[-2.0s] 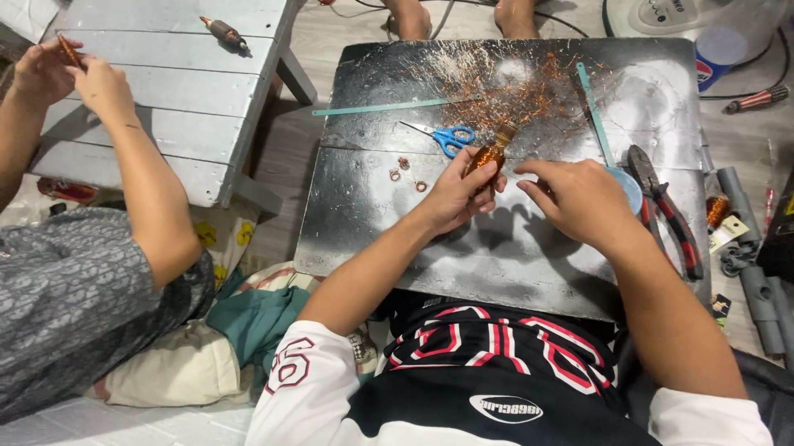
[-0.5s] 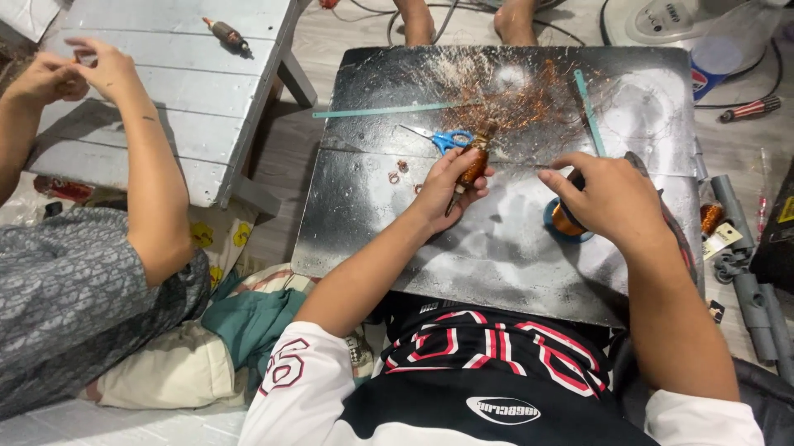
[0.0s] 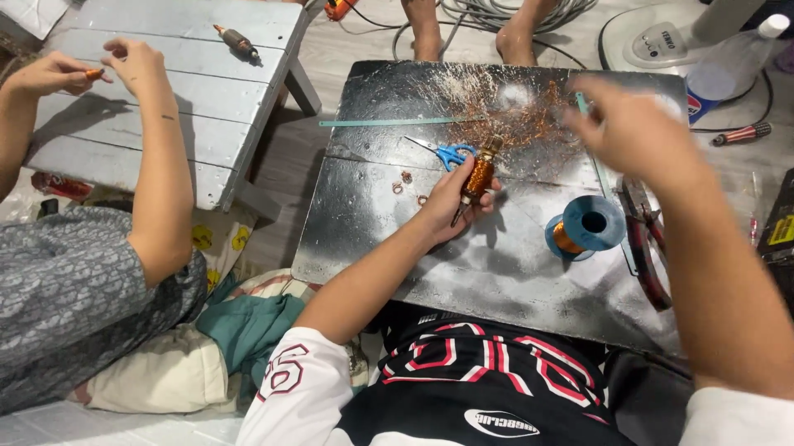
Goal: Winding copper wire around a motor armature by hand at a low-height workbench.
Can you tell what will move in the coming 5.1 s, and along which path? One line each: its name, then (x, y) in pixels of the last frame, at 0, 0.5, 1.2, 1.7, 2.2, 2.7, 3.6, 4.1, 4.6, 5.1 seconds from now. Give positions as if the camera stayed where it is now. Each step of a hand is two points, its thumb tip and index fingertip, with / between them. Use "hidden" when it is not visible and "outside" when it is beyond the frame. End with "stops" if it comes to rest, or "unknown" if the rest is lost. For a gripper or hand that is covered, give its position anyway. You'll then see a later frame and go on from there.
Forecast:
left hand: (470, 158)/(490, 169) (456, 151)/(484, 168) (480, 165)/(484, 168) (474, 161)/(491, 177) (485, 173)/(493, 176) (477, 169)/(483, 170) (479, 172)/(489, 173) (471, 170)/(481, 172) (467, 160)/(478, 167) (468, 159)/(481, 169)
right hand: (566, 121)/(573, 89) (506, 199)/(505, 196) (513, 209)/(521, 211) (514, 204)/(524, 212) (515, 202)/(525, 210) (521, 201)/(524, 200) (511, 202)/(510, 197) (532, 193)/(540, 192) (539, 192)/(546, 192) (555, 191)/(566, 193)

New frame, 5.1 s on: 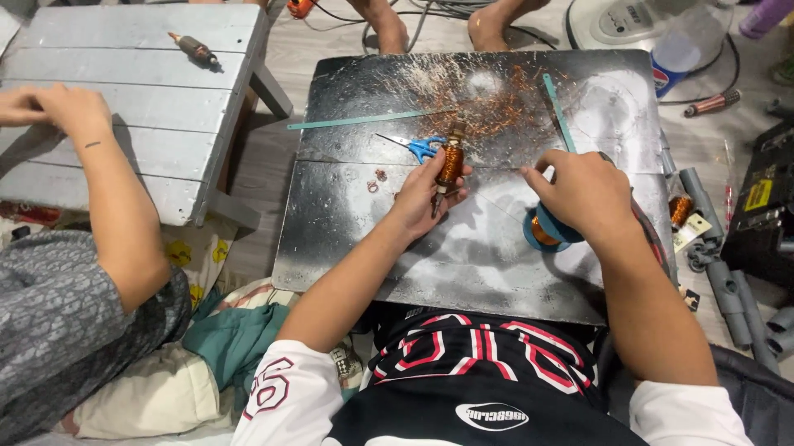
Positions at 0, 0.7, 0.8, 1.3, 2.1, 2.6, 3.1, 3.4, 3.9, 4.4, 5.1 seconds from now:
copper-wound motor armature: (449, 165) (450, 169) (449, 169) (456, 170) (465, 176) (457, 172) (454, 168) (452, 167) (456, 171) (459, 173) (468, 177)
left hand: (442, 148)/(456, 156) (443, 153)/(463, 158) (451, 161)/(463, 159) (450, 159)/(456, 159) (458, 163)/(467, 159) (464, 172)/(466, 159) (448, 158)/(453, 144) (456, 169)/(454, 147) (459, 171)/(458, 156) (455, 168)/(460, 159) (457, 159)/(468, 158)
right hand: (529, 174)/(541, 175) (495, 184)/(484, 178) (496, 183)/(486, 177) (496, 187)/(487, 180) (489, 192)/(481, 179) (499, 189)/(501, 185) (523, 171)/(528, 169) (510, 173)/(513, 167) (490, 194)/(480, 182) (490, 188)/(488, 175) (486, 190)/(487, 180)

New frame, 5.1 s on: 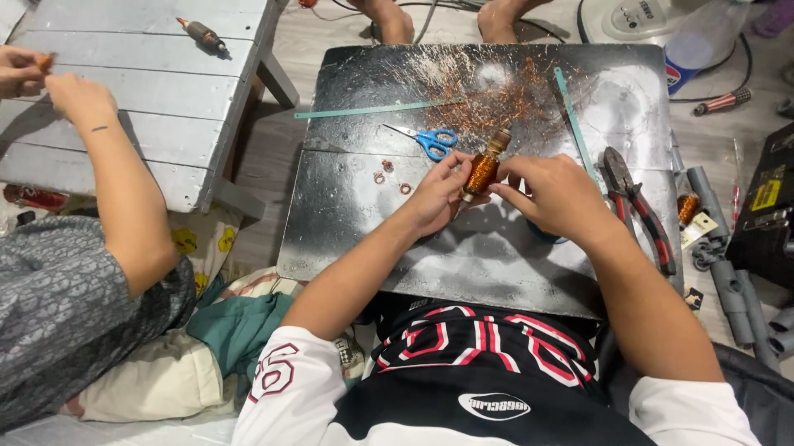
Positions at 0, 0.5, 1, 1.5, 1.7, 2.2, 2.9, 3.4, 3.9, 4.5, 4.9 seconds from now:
copper-wound motor armature: (481, 173) (477, 168) (481, 172) (479, 173) (475, 171) (464, 165) (474, 170) stops
left hand: (471, 155)/(482, 154) (477, 169)/(480, 161) (470, 162)/(479, 156) (477, 167)/(478, 164) (474, 162)/(478, 159) (463, 158)/(473, 150) (466, 159)/(474, 159) (464, 158)/(475, 158) (466, 159)/(473, 155) (461, 158)/(465, 156) (476, 169)/(475, 161)
right hand: (499, 188)/(500, 178) (520, 189)/(523, 186) (512, 183)/(519, 174) (506, 197)/(506, 189) (516, 188)/(523, 186) (532, 168)/(541, 169) (503, 190)/(501, 183) (520, 175)/(526, 175) (548, 155)/(575, 171) (506, 197)/(506, 187) (509, 190)/(516, 184)

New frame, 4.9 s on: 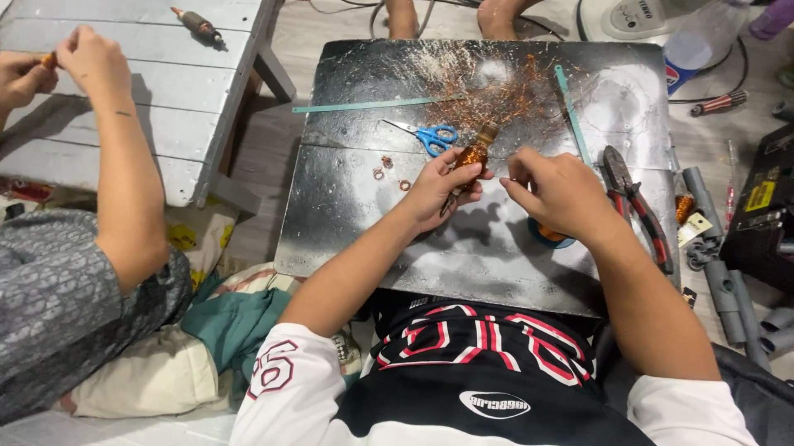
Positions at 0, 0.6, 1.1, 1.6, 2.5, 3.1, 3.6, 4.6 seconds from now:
left hand: (476, 164)/(475, 156) (474, 164)/(487, 162) (477, 168)/(488, 154) (460, 152)/(465, 149) (466, 161)/(471, 153) (476, 162)/(484, 156) (458, 147)/(475, 154) (465, 155)/(471, 150)
right hand: (509, 184)/(517, 179) (502, 190)/(514, 187) (512, 200)/(517, 193) (527, 173)/(531, 168) (502, 180)/(494, 172) (492, 184)/(500, 186) (513, 165)/(527, 175) (494, 171)/(504, 172)

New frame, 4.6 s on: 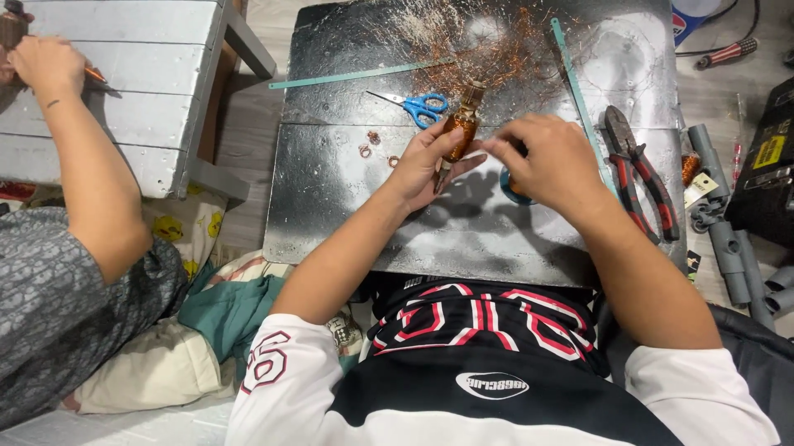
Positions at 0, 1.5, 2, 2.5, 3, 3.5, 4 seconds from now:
copper-wound motor armature: (458, 136) (465, 141) (469, 139) (465, 143) (466, 145) (449, 135) (442, 131)
left hand: (459, 126)/(465, 121) (458, 127)/(467, 131) (463, 128)/(471, 122) (471, 141)/(472, 138) (456, 122)/(471, 117) (443, 116)/(457, 119) (431, 106)/(454, 117)
right hand: (489, 143)/(500, 143) (494, 150)/(496, 149) (489, 151)/(490, 147) (488, 158)/(494, 150) (495, 149)/(508, 147) (504, 139)/(510, 136) (525, 128)/(537, 137)

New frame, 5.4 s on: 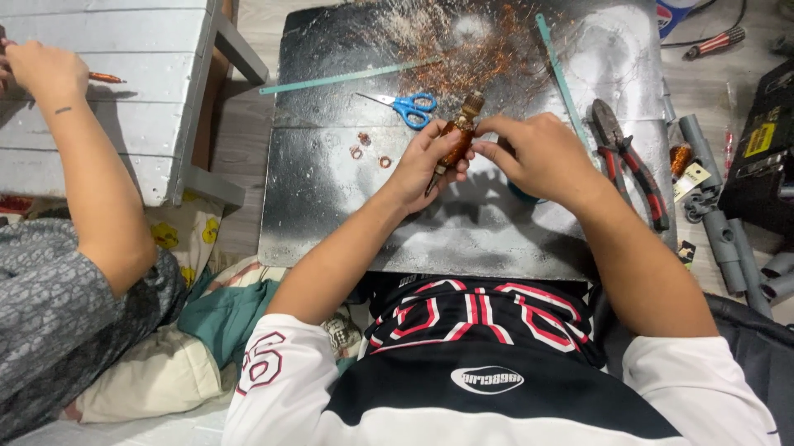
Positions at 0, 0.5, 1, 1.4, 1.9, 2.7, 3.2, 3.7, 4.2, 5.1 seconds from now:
copper-wound motor armature: (455, 141) (459, 143) (440, 137) (439, 136) (443, 140) (454, 141) (444, 138) (435, 131) (451, 121) (448, 126)
left hand: (454, 130)/(456, 134) (444, 120)/(465, 126) (434, 112)/(448, 122) (428, 112)/(445, 123) (426, 110)/(451, 128) (444, 121)/(459, 122) (445, 123)/(449, 124) (435, 111)/(441, 114) (452, 101)/(456, 107) (454, 114)/(451, 118)
right hand: (487, 144)/(483, 133) (479, 149)/(487, 141) (510, 132)/(517, 134) (475, 156)/(471, 146) (477, 148)/(473, 137) (480, 153)/(484, 146) (479, 157)/(502, 158) (482, 149)/(523, 145) (484, 131)/(479, 126) (480, 133)/(488, 137)

